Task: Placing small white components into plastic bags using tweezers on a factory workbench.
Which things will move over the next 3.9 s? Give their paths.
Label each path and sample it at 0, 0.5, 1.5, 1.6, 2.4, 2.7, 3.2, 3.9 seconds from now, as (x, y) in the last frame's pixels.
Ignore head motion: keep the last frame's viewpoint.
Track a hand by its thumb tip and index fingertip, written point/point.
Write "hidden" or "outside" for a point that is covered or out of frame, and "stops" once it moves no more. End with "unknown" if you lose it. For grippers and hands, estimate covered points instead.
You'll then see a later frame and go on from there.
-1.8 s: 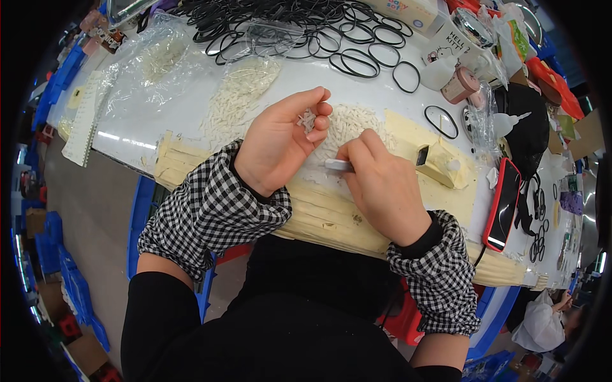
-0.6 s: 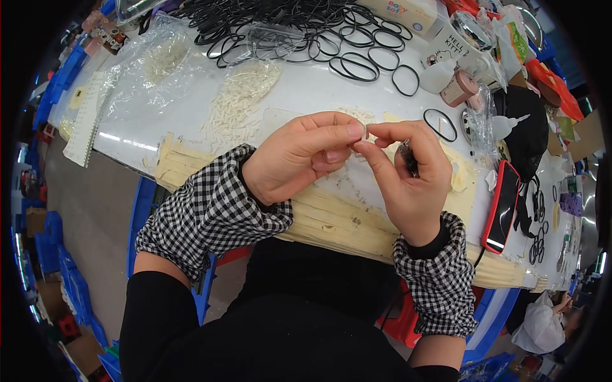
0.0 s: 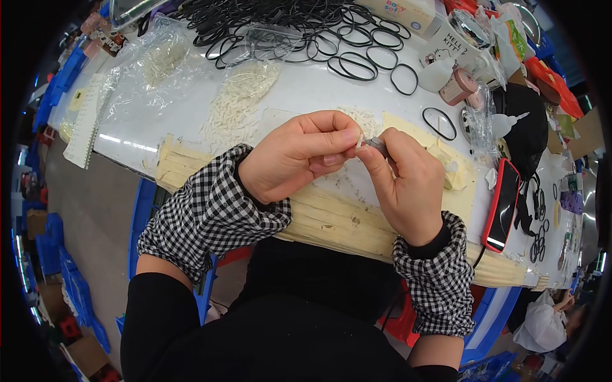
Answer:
small grey metal blade tool: (377, 145) (377, 146) (368, 151) (357, 152) (397, 151) (404, 158) (402, 160) (374, 147)
small white component: (360, 139) (360, 141) (310, 111) (307, 109) hidden hidden hidden hidden
left hand: (349, 129)/(354, 141) (350, 131)/(352, 143) (304, 99)/(313, 113) (300, 98)/(310, 110) (356, 133)/(364, 150) (350, 128)/(365, 140) (349, 124)/(363, 139) (347, 126)/(357, 143)
right hand: (355, 152)/(384, 160) (355, 153)/(382, 159) (359, 156)/(371, 152) (357, 160)/(364, 152) (378, 143)/(378, 135) (370, 148)/(370, 133) (362, 151)/(371, 131) (352, 152)/(382, 158)

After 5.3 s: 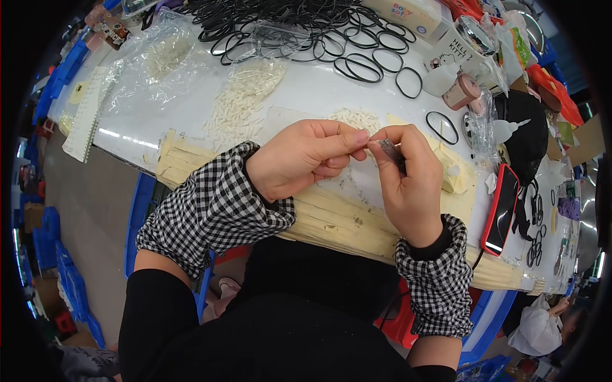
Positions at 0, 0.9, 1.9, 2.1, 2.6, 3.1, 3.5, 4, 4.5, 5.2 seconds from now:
small grey metal blade tool: (392, 152) (402, 164) (383, 146) (381, 149) (382, 146) (344, 157) (384, 143) (397, 139) (383, 145) (386, 143)
handful of small white components: hidden hidden hidden hidden (329, 142) (307, 119) hidden hidden hidden (316, 124)
small white component: (370, 139) (369, 137) (366, 141) (366, 142) (358, 130) hidden hidden hidden hidden hidden
small white component: hidden hidden hidden hidden hidden hidden (368, 132) (364, 135) (366, 140) (332, 111)
left hand: (361, 134)/(367, 150) (361, 130)/(374, 144) (355, 129)/(357, 141) (355, 129)/(357, 141) (343, 114)/(345, 131) (306, 97)/(317, 101) (354, 126)/(363, 135) (351, 120)/(363, 133) (356, 128)/(370, 139) (324, 101)/(336, 113)
right hand: (380, 147)/(383, 141) (375, 151)/(379, 135) (358, 153)/(387, 161) (358, 154)/(388, 164) (360, 154)/(387, 160) (350, 167)/(353, 157) (377, 149)/(381, 135) (366, 147)/(383, 144) (360, 150)/(389, 163) (364, 155)/(387, 157)

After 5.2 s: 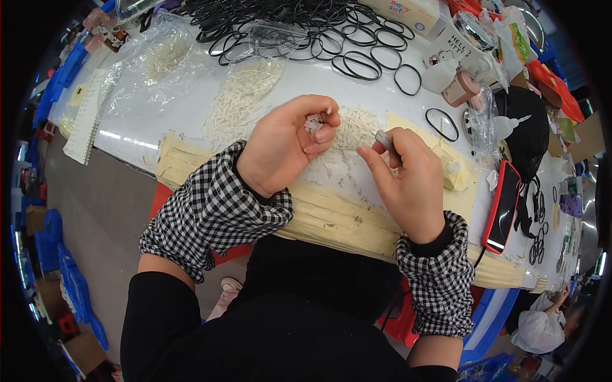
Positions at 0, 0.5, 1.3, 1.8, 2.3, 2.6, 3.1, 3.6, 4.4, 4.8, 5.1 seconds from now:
small grey metal blade tool: (384, 140) (365, 148) (379, 141) (378, 148) (378, 148) (381, 142) (346, 151) (390, 139) (402, 152) (388, 141) (376, 142)
small white component: hidden hidden (363, 139) (363, 144) (363, 145) (341, 115) hidden hidden hidden hidden hidden
left hand: (322, 100)/(334, 112) (332, 102)/(340, 111) (352, 122)/(360, 145) (356, 125)/(368, 148) (357, 125)/(367, 150) (331, 105)/(342, 118) (306, 90)/(316, 100) (357, 127)/(359, 142) (352, 119)/(355, 141) (350, 120)/(356, 143) (351, 117)/(352, 146)
right hand: (362, 154)/(386, 155) (368, 156)/(374, 149) (356, 151)/(378, 152) (354, 156)/(381, 165) (353, 157)/(381, 166) (359, 154)/(381, 157) (349, 161)/(358, 152) (370, 141)/(381, 138) (376, 147)/(378, 135) (358, 148)/(376, 143) (355, 148)/(384, 153)

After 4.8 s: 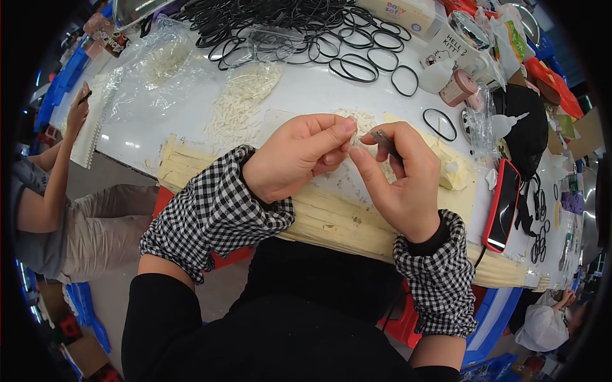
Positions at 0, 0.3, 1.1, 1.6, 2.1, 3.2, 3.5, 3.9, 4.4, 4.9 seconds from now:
small grey metal blade tool: (385, 142) (374, 143) (371, 146) (372, 145) (374, 144) (350, 151) (379, 144) (400, 149) (400, 149) (403, 155)
small white component: (353, 138) (354, 138) (354, 141) (353, 141) (355, 140) (306, 95) hidden hidden hidden hidden
left hand: (347, 122)/(353, 145) (348, 119)/(350, 148) (350, 123)/(354, 148) (348, 125)/(355, 146) (349, 124)/(358, 146) (300, 90)/(305, 103) (340, 114)/(348, 129) (354, 132)/(362, 147) (351, 123)/(359, 141) (353, 125)/(369, 140)
right hand: (355, 149)/(373, 144) (353, 150)/(382, 154) (353, 152)/(379, 158) unknown

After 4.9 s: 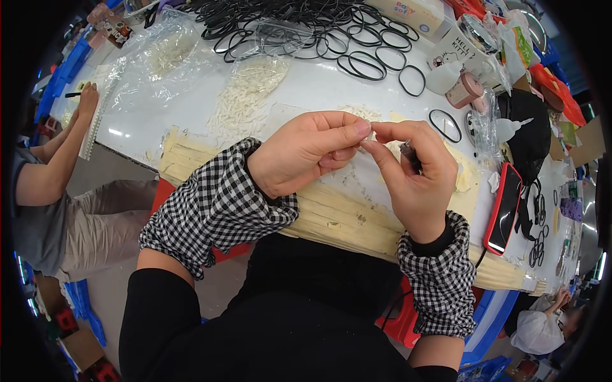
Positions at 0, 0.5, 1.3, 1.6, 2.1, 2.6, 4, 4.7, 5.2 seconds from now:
small grey metal blade tool: (409, 154) (383, 141) (382, 143) (384, 139) (335, 161) (329, 164) (410, 147) (406, 154) (392, 137)
handful of small white components: hidden hidden hidden (327, 125) (306, 111) (303, 111) hidden hidden hidden
small white component: (371, 136) (367, 137) (366, 138) (342, 116) hidden hidden hidden hidden hidden
left hand: (360, 123)/(375, 138) (357, 121)/(364, 141) (356, 124)/(363, 143) (334, 101)/(340, 121) (307, 83)/(312, 96) (304, 79)/(314, 90) (363, 125)/(367, 143) (357, 123)/(364, 136) (355, 116)/(361, 133)
right hand: (371, 144)/(379, 130) (360, 148)/(390, 158) (360, 149)/(390, 159) (359, 150)/(386, 154) (339, 171)/(347, 161) (340, 169)/(342, 160) (381, 139)/(383, 130) (380, 150)/(385, 138) (361, 147)/(385, 145)

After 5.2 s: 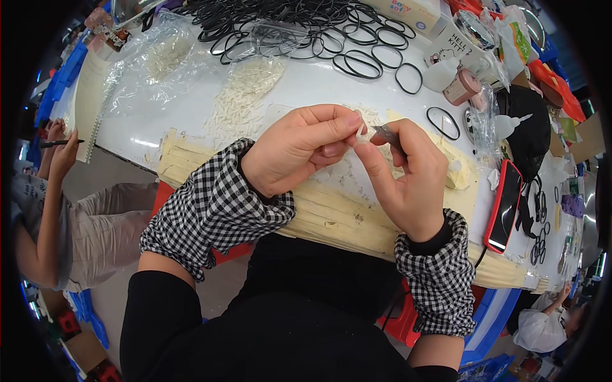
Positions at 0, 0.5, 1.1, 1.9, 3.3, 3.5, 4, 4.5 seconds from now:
small grey metal blade tool: (388, 136) (379, 139) (379, 138) (363, 135) (375, 138) stops
small white component: (361, 130) (361, 133) (354, 116) hidden hidden hidden hidden hidden
left hand: (350, 115)/(357, 132) (351, 118)/(357, 134) (338, 106)/(343, 125) (333, 99)/(342, 115) (348, 113)/(357, 135) stops
right hand: (357, 146)/(381, 144) (353, 146)/(386, 156) (354, 148)/(382, 154) (361, 145)/(367, 136) (354, 145)/(387, 152) stops

